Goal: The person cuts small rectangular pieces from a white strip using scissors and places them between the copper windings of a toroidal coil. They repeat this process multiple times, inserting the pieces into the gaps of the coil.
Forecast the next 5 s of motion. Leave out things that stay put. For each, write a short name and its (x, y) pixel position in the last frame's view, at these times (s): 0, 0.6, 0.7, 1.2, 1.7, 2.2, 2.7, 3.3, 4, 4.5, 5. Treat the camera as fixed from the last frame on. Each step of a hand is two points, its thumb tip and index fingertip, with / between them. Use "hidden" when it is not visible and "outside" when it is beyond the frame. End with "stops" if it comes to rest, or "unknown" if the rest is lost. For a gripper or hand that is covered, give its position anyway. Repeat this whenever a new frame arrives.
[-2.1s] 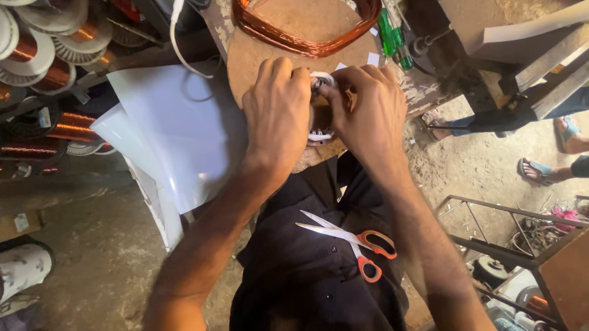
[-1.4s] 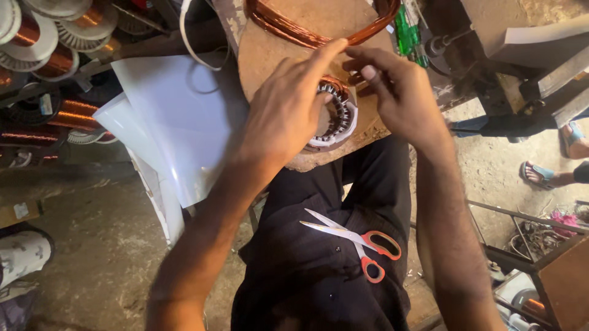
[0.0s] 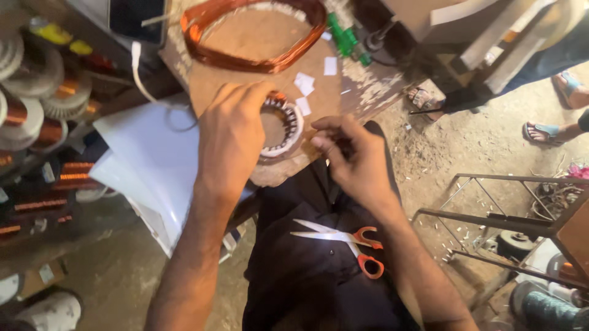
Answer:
motor stator with copper windings and white tape: (276, 127) (270, 110) (270, 110) (270, 110) (270, 110) (270, 110) (270, 110) (270, 110) (271, 120) (273, 117) (266, 131)
orange-handled scissors: (348, 239) (356, 240) (356, 245) (363, 225) (440, 117) (437, 83) (358, 232) (359, 239) stops
strip of white masking tape: hidden outside outside outside outside outside (373, 93) (268, 137) (251, 93) (257, 84) (268, 84)
left hand: (259, 101)/(271, 82) outside (538, 0)/outside outside outside outside (354, 104)/(353, 87) (253, 134)/(216, 94) (245, 100)/(237, 80) (244, 100)/(244, 88) (279, 88)/(267, 80)
right hand: (316, 140)/(317, 125) (389, 275)/(386, 249) (381, 271)/(384, 246) (404, 236)/(399, 219) (538, 148)/(467, 133) (475, 100)/(456, 105) (387, 241)/(372, 211) (281, 135)/(284, 121) (258, 97)/(259, 84) (264, 94)/(263, 81) (286, 103)/(285, 82)

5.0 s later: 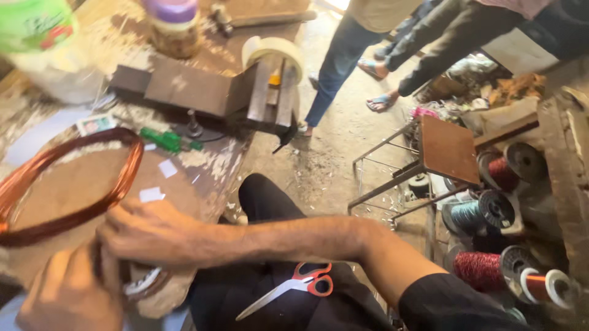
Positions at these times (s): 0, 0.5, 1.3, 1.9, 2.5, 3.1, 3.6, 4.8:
motor stator with copper windings and white tape: (138, 274) (134, 260) (162, 254) (158, 242) (270, 163) (289, 135) (293, 131) (299, 127)
strip of white masking tape: (98, 246) (109, 239) hidden hidden hidden hidden hidden hidden
metal vise handle: (292, 147) (292, 147) (292, 147) (292, 147) (292, 147) (294, 158) (301, 115) (300, 142)
left hand: (112, 241)/(95, 243) (94, 252)/(35, 239) (100, 266)/(96, 261) (188, 265)/(73, 258) (277, 114)/(290, 108) (324, 80)/(322, 81) (332, 76)/(327, 76) (337, 78)/(331, 75)
right hand: (132, 245)/(117, 230) (113, 242)/(112, 223) (120, 244)/(115, 236) (177, 222)/(176, 191) (382, 104)/(357, 113) (364, 115)/(328, 118) (338, 134)/(354, 97) (331, 98)/(322, 113)

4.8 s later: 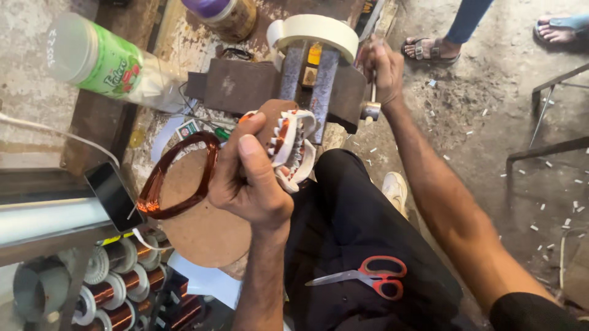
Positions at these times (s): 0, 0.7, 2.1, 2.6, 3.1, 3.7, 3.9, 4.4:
motor stator with copper windings and white tape: (283, 145) (279, 117) (264, 126) stops
green-handled screwdriver: (221, 127) (221, 127) (230, 128) (335, 209) (369, 113) (344, 102) (391, 114) (388, 149)
metal vise handle: (374, 83) (387, 91) (360, 106) stops
left hand: (246, 141)/(257, 118) (216, 140)/(217, 115) (321, 274)/(315, 274) (296, 246)/(300, 244) (237, 202)/(206, 124) (247, 201)/(214, 118) (237, 205)/(209, 122) (252, 193)/(221, 140)
right hand: (380, 41)/(369, 67) (360, 77)/(348, 74) (180, 179)/(173, 172) (306, 238)/(298, 224) (337, 155)/(313, 141) (360, 158)/(322, 131) (334, 144)/(290, 136) (347, 172)/(325, 154)

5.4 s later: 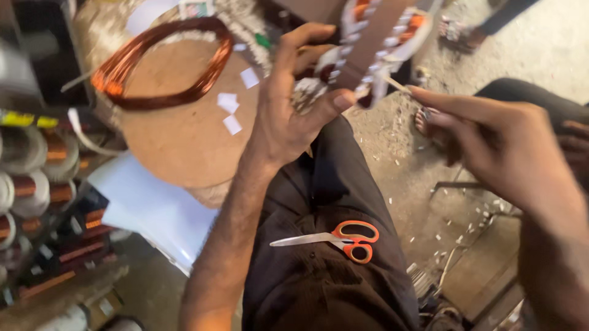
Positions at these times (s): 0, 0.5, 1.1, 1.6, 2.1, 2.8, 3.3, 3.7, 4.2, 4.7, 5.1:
green-handled screwdriver: (410, 92) (340, 138) (290, 86) stops
small copper wire coil: hidden hidden (103, 53) (266, 198) (398, 195) (390, 178) (389, 176) (390, 174) (408, 201) (422, 202) (373, 190)
right hand: (449, 123)/(432, 98) (311, 144)/(310, 130) (244, 165)/(246, 141) (276, 226)/(288, 219) (407, 248)/(404, 247) (397, 230)/(417, 214) (388, 247)/(387, 236) (466, 221)/(441, 218) (456, 170)/(462, 163) (501, 192)/(533, 181) (395, 230)/(393, 215)

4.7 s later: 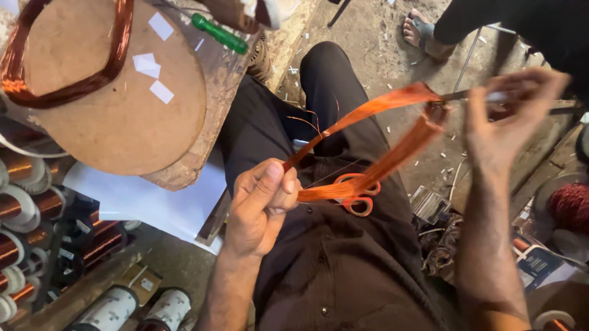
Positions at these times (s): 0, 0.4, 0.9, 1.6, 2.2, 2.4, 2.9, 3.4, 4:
small copper wire coil: (368, 143) (317, 143) (287, 197) (318, 180) (340, 155) (312, 167) (348, 186) (320, 145) (439, 61)
left hand: (270, 168)/(287, 190) (265, 164)/(285, 183) (197, 194)/(225, 208) (269, 237)/(283, 239) (264, 178)/(277, 202) (225, 173)/(243, 198) (280, 183)/(288, 213) (241, 149)/(257, 180) (192, 22)/(212, 13)
right hand: (477, 99)/(510, 76) (358, 179)/(349, 163) (333, 210)/(341, 203) (386, 167)/(327, 124) (330, 188)/(340, 183) (352, 180)/(363, 170) (328, 198)/(300, 167) (349, 135)/(355, 89) (351, 79)/(394, 32)

